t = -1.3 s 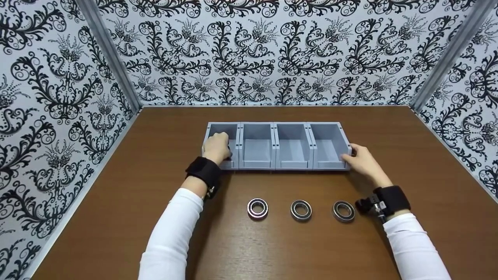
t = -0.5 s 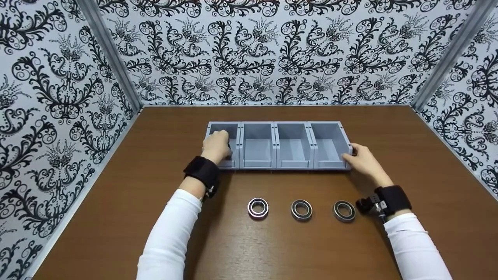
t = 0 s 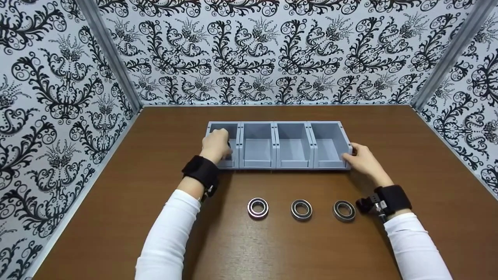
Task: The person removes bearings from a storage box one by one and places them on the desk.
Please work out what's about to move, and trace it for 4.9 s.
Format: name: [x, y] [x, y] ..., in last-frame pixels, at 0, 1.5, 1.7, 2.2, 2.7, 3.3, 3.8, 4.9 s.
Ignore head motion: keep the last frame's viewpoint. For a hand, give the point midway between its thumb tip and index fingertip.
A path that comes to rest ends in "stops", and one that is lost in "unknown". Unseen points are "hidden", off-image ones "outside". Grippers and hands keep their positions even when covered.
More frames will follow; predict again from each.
black and silver ball bearing: [229, 145] [228, 138] [227, 138] [227, 139] [227, 141] [226, 144] [227, 147] [225, 159]
left hand: [229, 150] [229, 145] [229, 145] [230, 146] [230, 147] [230, 148] [230, 151] [229, 165]

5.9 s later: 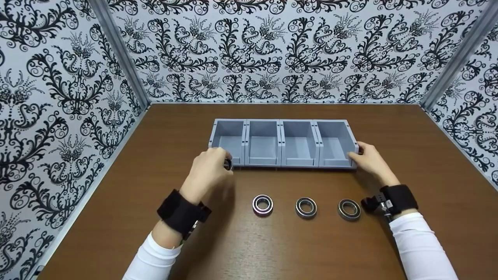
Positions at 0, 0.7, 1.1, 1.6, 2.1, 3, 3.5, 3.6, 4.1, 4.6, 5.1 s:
black and silver ball bearing: [227, 164] [229, 172] [228, 178] [226, 183] [224, 187] [224, 196] [223, 200] stops
left hand: [229, 173] [226, 181] [229, 185] [229, 190] [226, 195] [226, 204] [225, 208] stops

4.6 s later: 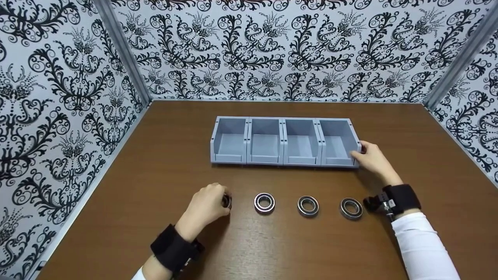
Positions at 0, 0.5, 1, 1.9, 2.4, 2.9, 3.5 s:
left hand: [228, 209] [228, 209] [228, 210] [229, 209] [230, 207] [228, 200] [233, 187]
right hand: [353, 152] [353, 151] [353, 152] [353, 152] [353, 150] [353, 149] [353, 140]

